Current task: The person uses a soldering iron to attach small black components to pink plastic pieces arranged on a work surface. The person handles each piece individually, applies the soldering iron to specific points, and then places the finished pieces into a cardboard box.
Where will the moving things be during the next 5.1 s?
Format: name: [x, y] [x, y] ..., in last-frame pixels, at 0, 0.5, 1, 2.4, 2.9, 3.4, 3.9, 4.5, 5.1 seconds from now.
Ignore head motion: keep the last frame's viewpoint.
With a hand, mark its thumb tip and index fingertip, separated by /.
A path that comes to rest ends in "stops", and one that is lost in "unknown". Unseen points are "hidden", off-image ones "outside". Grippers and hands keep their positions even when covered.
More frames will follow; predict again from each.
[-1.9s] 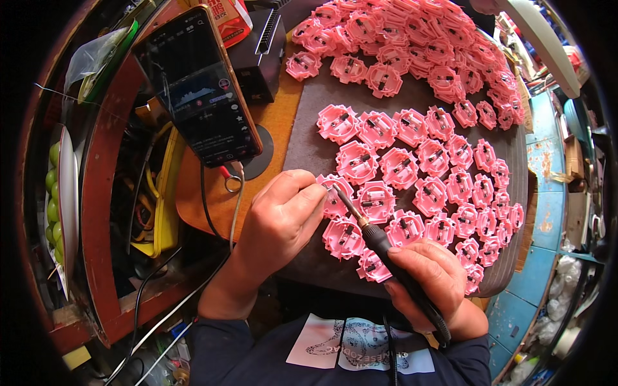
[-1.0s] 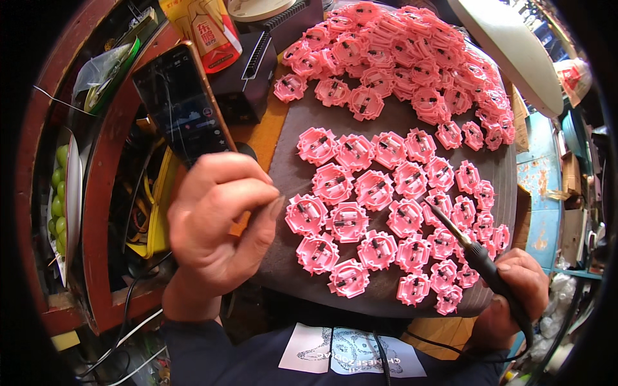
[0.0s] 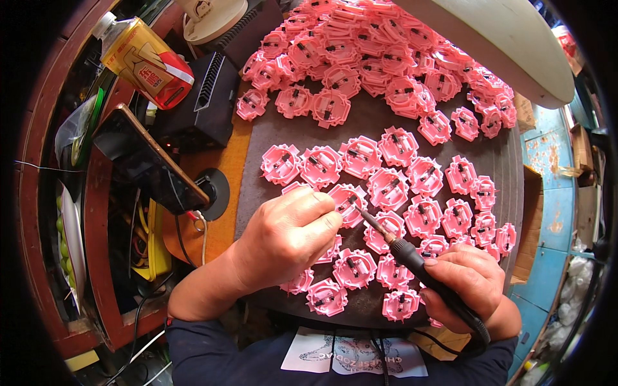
black soldering iron: [420, 267] [419, 267] [417, 267] [404, 266] [404, 266] [410, 267] [413, 271] [412, 273] [412, 278]
thin solder wire: [347, 210] [347, 209] [347, 208] [334, 209] [335, 207] [329, 217] [339, 220] [340, 216] [319, 235]
left hand: [329, 232]/[335, 219] [330, 232]/[339, 216] [330, 230]/[339, 216] [318, 228]/[323, 219] [319, 227]/[327, 215] [313, 237]/[319, 229] [321, 240]/[327, 229] [325, 238]/[325, 230] [307, 247]/[310, 240]
right hand: [416, 287]/[425, 267] [416, 288]/[426, 266] [415, 288]/[425, 267] [399, 290]/[409, 265] [401, 290]/[409, 265] [404, 290]/[413, 265] [413, 290]/[418, 270] [413, 291]/[417, 272] [409, 299]/[416, 278]

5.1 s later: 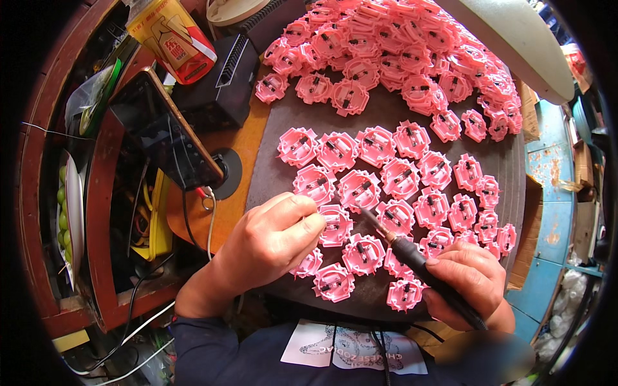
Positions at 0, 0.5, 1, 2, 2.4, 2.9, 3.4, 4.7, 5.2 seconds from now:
black soldering iron: [421, 265] [411, 274] [400, 255] [389, 247] [390, 248] [378, 244] stops
thin solder wire: [331, 219] [328, 227] [309, 195] [315, 192] [315, 192] [302, 192] [303, 191] [301, 191] [306, 190]
left hand: [317, 231]/[322, 222] [313, 240]/[318, 230] [295, 212]/[299, 201] [302, 213]/[305, 198] [301, 210]/[306, 197] [291, 208]/[292, 196] [294, 208]/[295, 195] [293, 207]/[292, 195] [298, 210]/[297, 196]
right hand: [416, 287]/[426, 264] [409, 293]/[416, 272] [400, 282]/[405, 250] [392, 275]/[393, 244] [394, 274]/[394, 244] [378, 274]/[381, 243] [374, 272]/[373, 236] [373, 268]/[374, 234] [379, 269]/[379, 235]

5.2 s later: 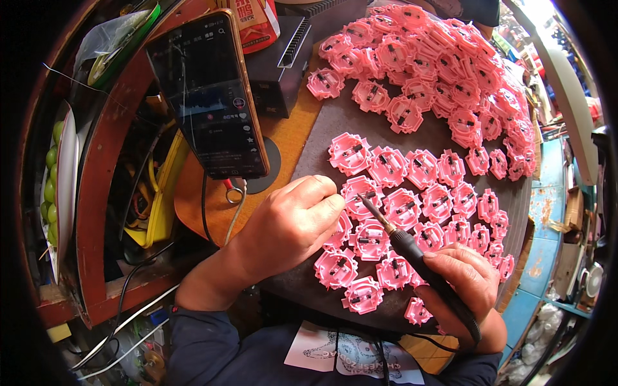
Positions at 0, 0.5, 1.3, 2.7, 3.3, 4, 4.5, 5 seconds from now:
black soldering iron: [417, 260] [414, 258] [419, 267] [469, 236] [451, 235] [449, 235] [452, 232] [444, 226]
thin solder wire: [349, 199] [349, 198] [350, 207] [398, 160] [389, 172] [388, 170] [383, 164] [381, 162]
left hand: [334, 217]/[340, 205] [333, 215]/[341, 202] [334, 225]/[340, 213] [374, 174]/[389, 166] [368, 186]/[382, 174] [368, 182]/[380, 172] [366, 179]/[376, 168] [360, 173]/[372, 164]
right hand: [412, 285]/[426, 255] [409, 284]/[423, 255] [419, 290]/[428, 266] [463, 273]/[479, 240] [447, 264]/[460, 234] [445, 264]/[459, 234] [445, 265]/[462, 232] [438, 261]/[454, 228]

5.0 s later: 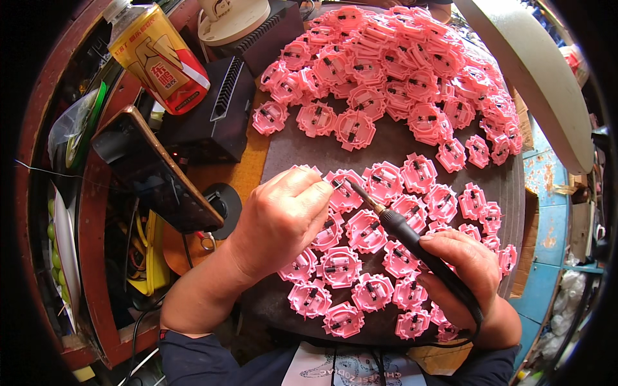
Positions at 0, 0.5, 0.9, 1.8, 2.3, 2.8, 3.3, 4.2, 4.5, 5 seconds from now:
black soldering iron: [413, 242] [411, 240] [410, 241] [417, 240] [414, 248] [410, 249] [411, 249] [386, 238] [382, 236] [382, 236]
thin solder wire: [338, 185] [338, 185] [338, 185] [337, 181] [340, 194] [340, 194] [341, 191] [307, 195] [307, 194] [307, 189]
left hand: [320, 201]/[328, 190] [321, 200]/[328, 189] [320, 202]/[328, 188] [321, 197]/[327, 187] [324, 215]/[330, 203] [323, 215]/[329, 203] [326, 211]/[331, 199] [299, 213]/[301, 201] [300, 209]/[301, 199] [299, 214]/[301, 195]
right hand: [415, 277]/[423, 243] [413, 275]/[420, 241] [413, 276]/[418, 241] [419, 276]/[427, 242] [423, 282]/[427, 251] [418, 283]/[423, 252] [420, 283]/[427, 252] [397, 270]/[397, 240] [393, 266]/[392, 237] [391, 264]/[391, 237]

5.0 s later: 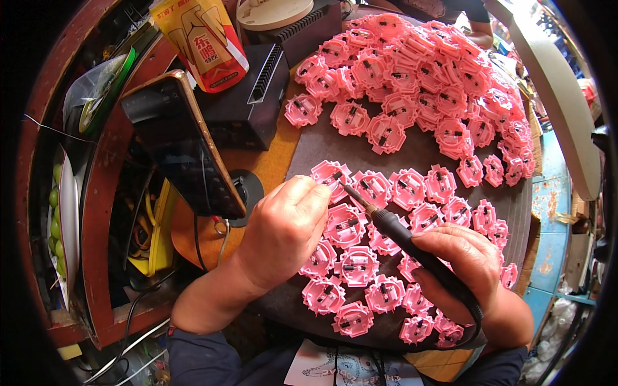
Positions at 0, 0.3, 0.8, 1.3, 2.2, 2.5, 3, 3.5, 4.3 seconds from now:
black soldering iron: [405, 239] [405, 240] [403, 237] [390, 232] [388, 232] [395, 235] [397, 243] [395, 242] [447, 267]
thin solder wire: [333, 186] [334, 185] [328, 181] [323, 182] [325, 181] [323, 184] [329, 190] [330, 186] [340, 217]
left hand: [322, 210]/[326, 192] [324, 207]/[328, 191] [317, 202]/[318, 192] [313, 198]/[315, 189] [315, 197]/[316, 189] [314, 201]/[315, 193] [317, 206]/[320, 200] [318, 203]/[320, 195] [322, 229]/[324, 223]
right hand: [409, 267]/[415, 240] [409, 268]/[416, 241] [410, 268]/[416, 239] [398, 266]/[401, 234] [398, 265]/[400, 232] [404, 265]/[406, 234] [407, 275]/[407, 245] [406, 274]/[406, 244] [452, 297]/[463, 268]

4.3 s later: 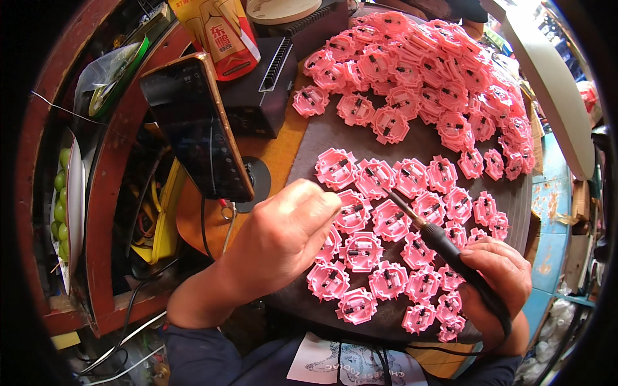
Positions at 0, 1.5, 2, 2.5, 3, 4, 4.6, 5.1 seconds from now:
black soldering iron: [449, 252] [467, 235] [467, 235] [462, 230] [460, 229] [464, 230] [459, 239] [459, 240]
thin solder wire: [346, 202] [409, 177] [408, 176] [402, 172] [402, 172] [403, 167] [404, 180] [404, 180]
left hand: [328, 213]/[330, 206] [393, 186]/[402, 179] [395, 184]/[402, 176] [390, 181]/[396, 172] [388, 181]/[394, 172] [390, 178]/[397, 168] [387, 190]/[397, 182] [388, 189]/[398, 181]
right hand: [455, 283]/[465, 253] [464, 262]/[478, 235] [465, 263]/[479, 235] [456, 261]/[472, 232] [454, 262]/[470, 231] [460, 262]/[476, 233] [460, 268]/[472, 242] [461, 268]/[471, 242]

